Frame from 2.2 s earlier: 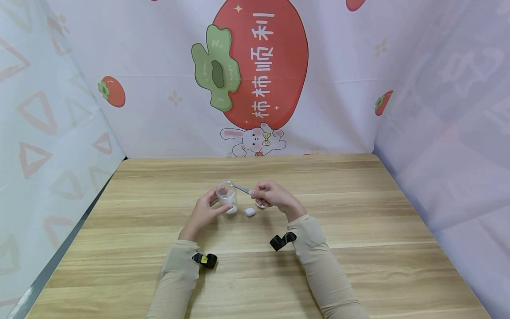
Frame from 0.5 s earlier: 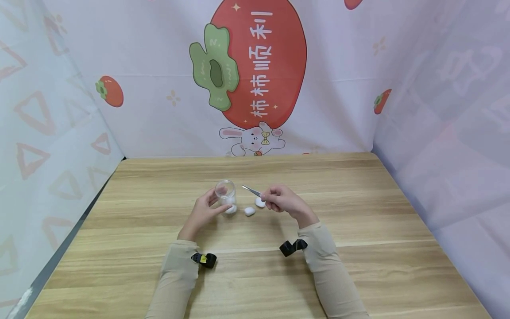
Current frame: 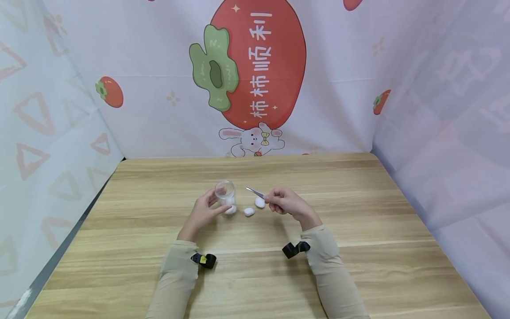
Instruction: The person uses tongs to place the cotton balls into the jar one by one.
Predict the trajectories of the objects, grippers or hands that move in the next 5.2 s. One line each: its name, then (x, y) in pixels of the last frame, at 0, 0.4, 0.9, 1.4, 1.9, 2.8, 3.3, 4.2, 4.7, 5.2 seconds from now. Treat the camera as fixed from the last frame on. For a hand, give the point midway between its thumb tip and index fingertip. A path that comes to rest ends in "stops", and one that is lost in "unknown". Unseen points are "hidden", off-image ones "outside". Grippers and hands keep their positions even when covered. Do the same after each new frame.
metal tongs: (264, 197) (267, 198) (271, 201) (278, 203) (280, 206) (283, 211) (281, 212) stops
right hand: (266, 202) (268, 204) (272, 206) (278, 207) (280, 211) (283, 215) (281, 218) stops

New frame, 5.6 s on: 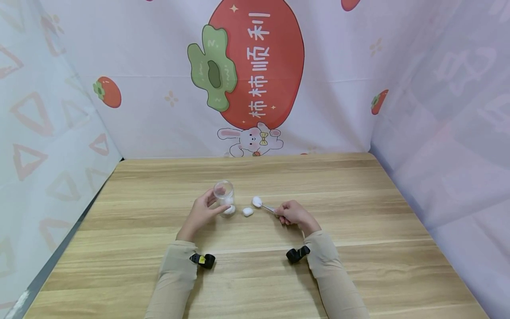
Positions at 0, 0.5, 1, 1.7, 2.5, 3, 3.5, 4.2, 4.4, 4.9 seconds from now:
metal tongs: (276, 212) (275, 209) (276, 207) (275, 204) (273, 200) (270, 197) (266, 194) (260, 193) (259, 193) (254, 194)
white cotton ball: (257, 202) (256, 199) (256, 197) (255, 193) (253, 188) (249, 185) (244, 183) (238, 182) (236, 182) (231, 184)
right hand: (276, 216) (276, 215) (277, 213) (277, 210) (275, 206) (271, 202) (267, 200) (262, 199) (260, 199) (256, 200)

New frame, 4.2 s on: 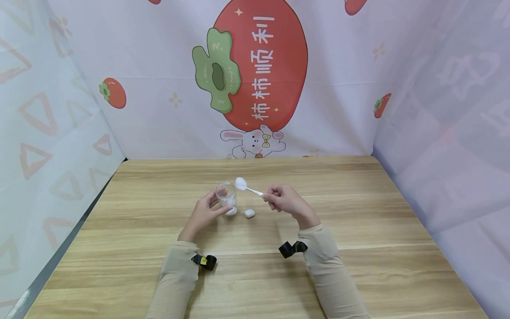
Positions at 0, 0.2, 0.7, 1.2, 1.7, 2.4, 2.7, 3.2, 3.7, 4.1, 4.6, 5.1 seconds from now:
metal tongs: (262, 195) (261, 195) (256, 196) (249, 196) (247, 197) (247, 198) (248, 198) (251, 199) (254, 200) (256, 202) (260, 204) (264, 205)
white cotton ball: (241, 183) (239, 183) (234, 185) (228, 187) (226, 188) hidden hidden hidden hidden hidden hidden hidden
right hand: (264, 200) (263, 201) (258, 202) (252, 202) (249, 203) (250, 203) (250, 204) (253, 205) (256, 207) (258, 209) (261, 210) (266, 211)

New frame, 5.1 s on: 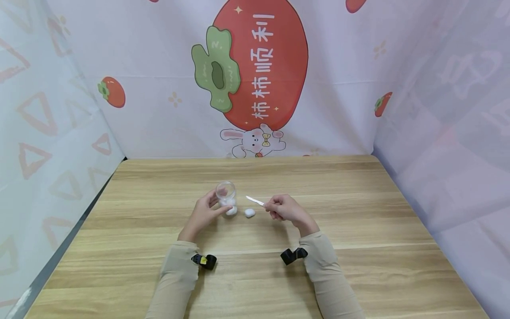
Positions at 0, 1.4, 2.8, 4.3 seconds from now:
metal tongs: (264, 205) (271, 209) (272, 216) (269, 216)
right hand: (266, 211) (272, 214) (275, 222) (272, 222)

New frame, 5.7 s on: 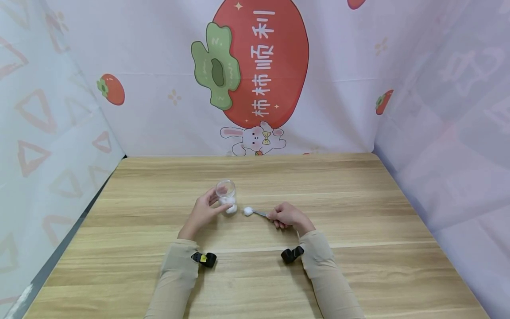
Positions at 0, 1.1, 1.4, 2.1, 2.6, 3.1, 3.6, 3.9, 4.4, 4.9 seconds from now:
metal tongs: (268, 216) (268, 215) (269, 214) (272, 208) (275, 204) (277, 201) (277, 199) (275, 197) (272, 195) (266, 191)
white cotton ball: (249, 211) (248, 210) (248, 209) (250, 204) (252, 197) (255, 192) (253, 190) (251, 188) (248, 184) (241, 183)
right hand: (270, 221) (271, 220) (271, 219) (274, 215) (277, 210) (280, 207) (279, 204) (277, 203) (274, 199) (267, 197)

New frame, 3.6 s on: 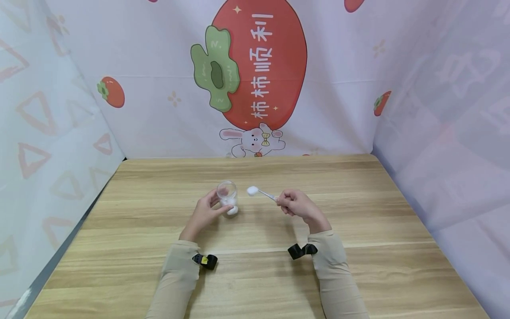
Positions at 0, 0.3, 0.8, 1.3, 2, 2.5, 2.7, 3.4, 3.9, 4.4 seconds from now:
metal tongs: (276, 199) (274, 198) (271, 196) (265, 192) (257, 191) (253, 192) (251, 193) (251, 194) (255, 198) (259, 201)
white cotton ball: (253, 191) (251, 189) (248, 185) (240, 184) (233, 184) (228, 186) (229, 188) (232, 189) (232, 190) hidden
right hand: (278, 205) (276, 204) (274, 200) (267, 198) (259, 198) (255, 198) (254, 199) (254, 200) (257, 203) (260, 207)

